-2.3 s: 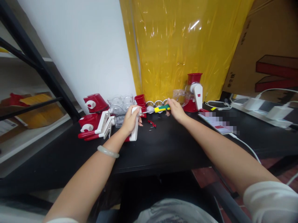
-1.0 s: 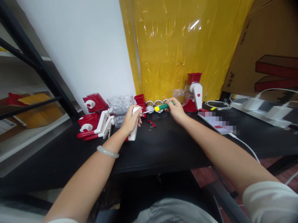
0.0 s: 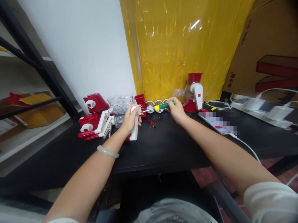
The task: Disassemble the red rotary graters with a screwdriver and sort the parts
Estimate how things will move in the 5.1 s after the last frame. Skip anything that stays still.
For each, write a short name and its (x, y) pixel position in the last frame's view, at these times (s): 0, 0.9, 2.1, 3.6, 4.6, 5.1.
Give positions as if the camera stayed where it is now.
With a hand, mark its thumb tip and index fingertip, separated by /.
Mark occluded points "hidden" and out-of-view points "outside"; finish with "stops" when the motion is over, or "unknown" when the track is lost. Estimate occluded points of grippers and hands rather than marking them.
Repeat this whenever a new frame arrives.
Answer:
green and yellow screwdriver: (159, 107) (158, 108) (158, 108) (161, 107) (154, 118) (161, 119)
left hand: (140, 107)/(139, 108) (140, 107)/(138, 107) (140, 108)/(138, 108) (142, 108)/(139, 108) (147, 113)/(146, 111) (150, 115)/(149, 112)
right hand: (166, 100)/(168, 102) (165, 100)/(167, 104) (167, 97)/(166, 103) (168, 100)/(169, 103) (152, 116)/(152, 117) (151, 118)/(151, 119)

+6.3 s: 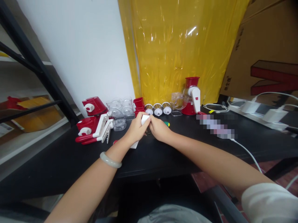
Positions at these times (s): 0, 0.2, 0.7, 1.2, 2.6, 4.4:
green and yellow screwdriver: (165, 124) (165, 124) (165, 124) hidden (156, 114) (151, 113)
white crank handle with red grip: (139, 133) (140, 133) (139, 135) (139, 136) (136, 124) (130, 118)
left hand: (151, 119)/(149, 117) (151, 118)/(149, 117) (151, 117)/(149, 118) (149, 116)/(148, 122) (123, 109)/(138, 112) (123, 113)/(127, 107)
right hand: (148, 122)/(147, 123) (148, 121)/(147, 122) (148, 122)/(148, 122) (148, 125)/(148, 123) (159, 117)/(161, 115) (154, 112)/(157, 108)

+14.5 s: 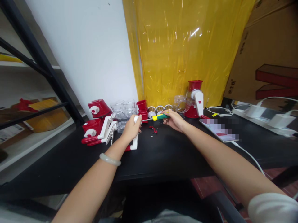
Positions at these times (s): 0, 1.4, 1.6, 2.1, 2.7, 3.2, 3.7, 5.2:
right hand: (162, 112)/(163, 113) (164, 109)/(166, 119) (164, 109)/(166, 116) (164, 114)/(165, 112) (163, 110)/(165, 117) (164, 114)/(165, 113) (163, 109)/(165, 116) (165, 112)/(165, 112)

